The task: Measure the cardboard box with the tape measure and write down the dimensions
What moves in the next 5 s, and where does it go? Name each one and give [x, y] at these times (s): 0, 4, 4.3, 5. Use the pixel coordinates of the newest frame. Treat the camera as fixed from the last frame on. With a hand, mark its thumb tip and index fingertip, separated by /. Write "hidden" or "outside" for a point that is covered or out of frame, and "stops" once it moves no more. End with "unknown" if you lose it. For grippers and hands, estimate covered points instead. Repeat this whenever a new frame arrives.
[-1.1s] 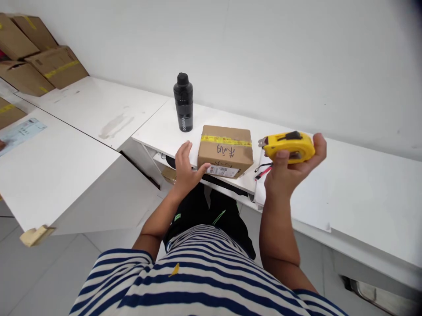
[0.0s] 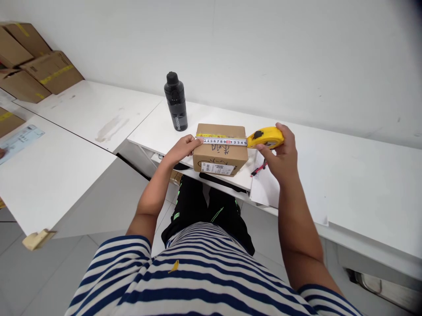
yellow tape measure: [266, 138] [321, 159] [302, 150] [305, 147]
red and black pen: [258, 169] [258, 169] [258, 169] [290, 170]
right hand: [255, 148]/[272, 125] [313, 156]/[326, 157] [304, 143]/[314, 148] [270, 154]/[266, 162]

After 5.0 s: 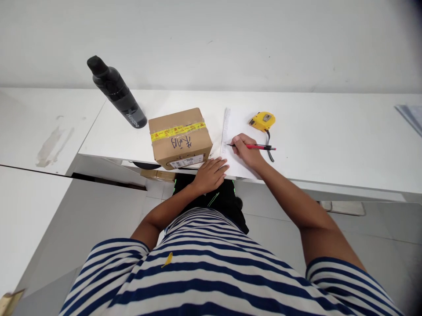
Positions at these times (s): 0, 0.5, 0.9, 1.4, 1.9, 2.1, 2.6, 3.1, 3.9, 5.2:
red and black pen: [253, 147] [244, 149] [245, 149] [245, 149] [245, 148] [244, 148] [245, 148] [237, 152] [219, 126] [219, 126]
left hand: [223, 174]/[228, 167] [226, 175]/[228, 167] [226, 175]/[229, 167] [226, 175]/[229, 167] [224, 175]/[227, 167] [224, 175]/[227, 167] [224, 175]/[228, 167] [224, 175]/[228, 166] [192, 185]/[194, 177] [150, 147]/[145, 162]
right hand: [233, 136]/[232, 143] [224, 145]/[229, 155] [225, 146]/[229, 155] [225, 145]/[230, 155] [226, 146]/[230, 156] [226, 146]/[229, 156] [226, 144]/[230, 155] [229, 142]/[229, 140] [262, 123]/[269, 121] unknown

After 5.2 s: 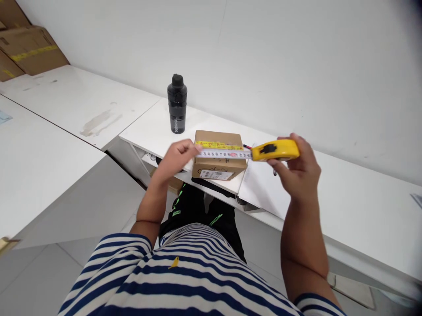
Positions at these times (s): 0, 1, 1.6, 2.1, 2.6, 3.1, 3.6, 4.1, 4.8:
small cardboard box with yellow tape: [219, 155] [219, 155] [219, 155] [219, 155] [219, 155] [202, 147] [219, 157] [222, 155] [223, 153]
yellow tape measure: hidden [251, 184] [233, 171] [235, 169] [248, 172] [261, 170] [215, 130] [220, 136] [256, 143]
left hand: [203, 146]/[190, 157] [214, 107]/[205, 117] [229, 132]/[215, 137] [230, 129]/[214, 134] [249, 150]/[235, 150] [197, 170]/[183, 133] [212, 173]/[195, 138] [218, 169]/[215, 155] [215, 148]/[212, 137]

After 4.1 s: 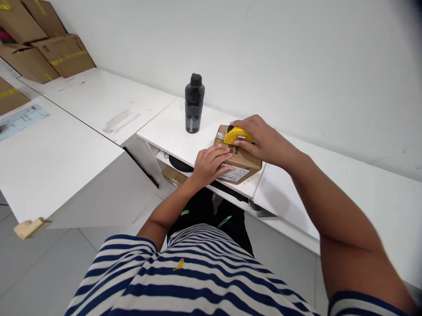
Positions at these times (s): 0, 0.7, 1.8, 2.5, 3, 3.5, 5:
yellow tape measure: [239, 136] [276, 145] [314, 159] [257, 192] [261, 197] stops
red and black pen: [281, 152] [281, 152] [281, 152] [281, 152] [294, 159] [288, 177] [291, 178]
left hand: [233, 169]/[230, 155] [231, 149]/[228, 136] [243, 167]/[230, 135] [265, 199]/[258, 184] [259, 204]/[263, 191] [263, 205]/[262, 188] [261, 204]/[260, 187]
right hand: [236, 141]/[228, 126] [272, 153]/[264, 135] [304, 170]/[312, 150] [293, 177]/[282, 170] [297, 151]/[289, 154] [272, 160]/[268, 163] [269, 167]/[273, 180]

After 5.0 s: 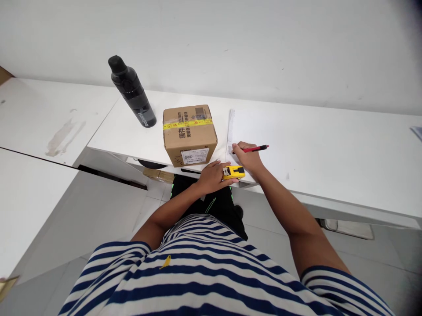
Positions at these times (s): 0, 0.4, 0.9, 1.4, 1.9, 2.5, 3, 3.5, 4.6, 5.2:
yellow tape measure: [234, 172] [234, 172] [234, 172] [234, 173] [232, 171] [223, 166] [206, 183] [236, 114] [195, 164] [198, 151]
red and black pen: [251, 149] [251, 149] [252, 148] [252, 149] [245, 147] [223, 134] stops
left hand: [233, 182]/[229, 165] [234, 181]/[230, 165] [234, 182]/[231, 165] [234, 182]/[230, 166] [232, 181]/[230, 166] [221, 175]/[211, 148] [193, 198]/[188, 184] [160, 125]/[154, 137] [188, 97]/[179, 103] [195, 108]/[186, 117]
right hand: [230, 145]/[237, 155] [229, 145]/[236, 154] [230, 144]/[236, 154] [231, 145]/[236, 155] [242, 140]/[240, 138] [223, 185]/[215, 150] [197, 188]/[209, 167] [228, 120]/[243, 96] [179, 173]/[193, 150] [174, 160]/[199, 134]

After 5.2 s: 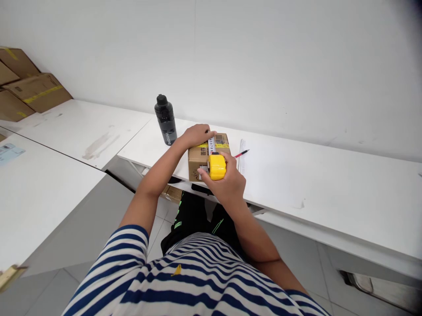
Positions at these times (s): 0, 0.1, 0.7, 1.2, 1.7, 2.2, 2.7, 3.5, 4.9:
small cardboard box with yellow tape: [207, 155] [207, 155] [197, 153] [206, 163] [217, 168] [214, 167] [214, 162] [210, 156] [210, 156]
yellow tape measure: [217, 167] [218, 168] [260, 168] [232, 152] [196, 140] [214, 144] [258, 162] [285, 171] [244, 200]
red and black pen: [241, 154] [241, 154] [241, 154] [241, 154] [241, 154] [241, 154] [241, 154] [241, 154] [248, 166]
left hand: [217, 132]/[208, 139] [216, 130]/[208, 137] [187, 154]/[189, 144] [185, 152]/[187, 148] [196, 157]/[190, 144] [194, 157]/[195, 146] [192, 155]/[193, 145] [188, 160]/[184, 147] [242, 207]/[246, 192]
right hand: [198, 170]/[220, 152] [199, 170]/[219, 152] [243, 172]/[270, 164] [219, 157]/[233, 148] [192, 148]/[198, 135] [207, 153]/[216, 139] [249, 170]/[261, 157] [276, 176]/[284, 157] [257, 163]/[252, 161]

